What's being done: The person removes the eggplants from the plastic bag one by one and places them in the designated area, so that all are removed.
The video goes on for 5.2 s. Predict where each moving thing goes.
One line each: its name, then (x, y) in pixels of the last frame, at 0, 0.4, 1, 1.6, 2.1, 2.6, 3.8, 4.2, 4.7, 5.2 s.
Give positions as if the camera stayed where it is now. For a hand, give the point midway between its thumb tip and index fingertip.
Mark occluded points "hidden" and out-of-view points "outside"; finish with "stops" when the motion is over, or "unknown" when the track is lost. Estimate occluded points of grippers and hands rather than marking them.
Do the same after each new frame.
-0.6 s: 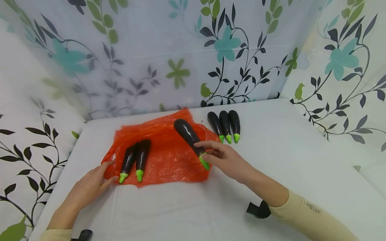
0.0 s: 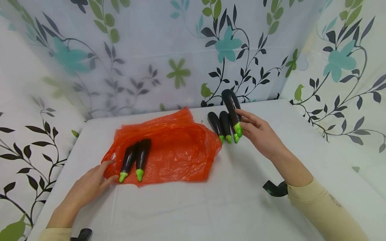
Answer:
dark purple eggplant with green stem: (232, 110) (244, 112) (249, 120) (245, 123) stops
right hand: (234, 117) (243, 115) (244, 122) (241, 125) (241, 124) (241, 117) (187, 138) (164, 148) (149, 158) (141, 166)

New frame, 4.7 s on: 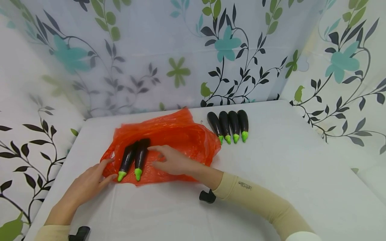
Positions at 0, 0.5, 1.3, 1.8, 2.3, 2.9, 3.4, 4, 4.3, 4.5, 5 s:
dark purple eggplant with green stem: (141, 159) (141, 159) (141, 159) (140, 158) (143, 158) (151, 159) (162, 155) (193, 143) (206, 141) (216, 139) (235, 147)
right hand: (147, 157) (139, 165) (135, 173) (133, 172) (137, 170) (150, 167) (162, 164) (190, 151) (202, 148) (211, 144) (229, 149)

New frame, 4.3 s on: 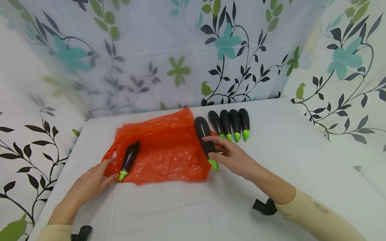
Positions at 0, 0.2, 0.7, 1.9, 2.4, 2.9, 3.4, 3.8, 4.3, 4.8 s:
dark purple eggplant with green stem: (206, 141) (216, 139) (235, 147) (232, 155) stops
right hand: (203, 147) (212, 144) (230, 148) (228, 152) (235, 129) (230, 121) (213, 125) (199, 129) (176, 139) (147, 146)

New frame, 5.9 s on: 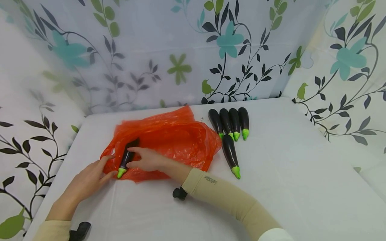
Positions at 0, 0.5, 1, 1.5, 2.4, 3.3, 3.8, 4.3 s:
dark purple eggplant with green stem: (127, 157) (127, 157) (127, 157) (127, 156) (144, 154) (171, 155) (202, 147) (226, 143)
right hand: (125, 158) (121, 162) (120, 162) (120, 162) (137, 156) (168, 160) (200, 153) (222, 147)

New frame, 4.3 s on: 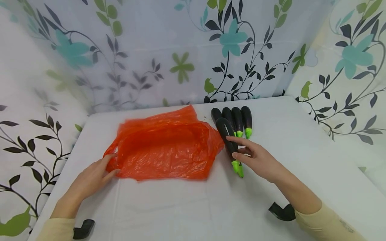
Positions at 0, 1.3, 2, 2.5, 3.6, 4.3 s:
dark purple eggplant with green stem: (230, 143) (245, 136) (250, 138) (251, 147) (250, 151) (250, 152)
right hand: (226, 147) (242, 139) (246, 140) (245, 149) (244, 154) (244, 155)

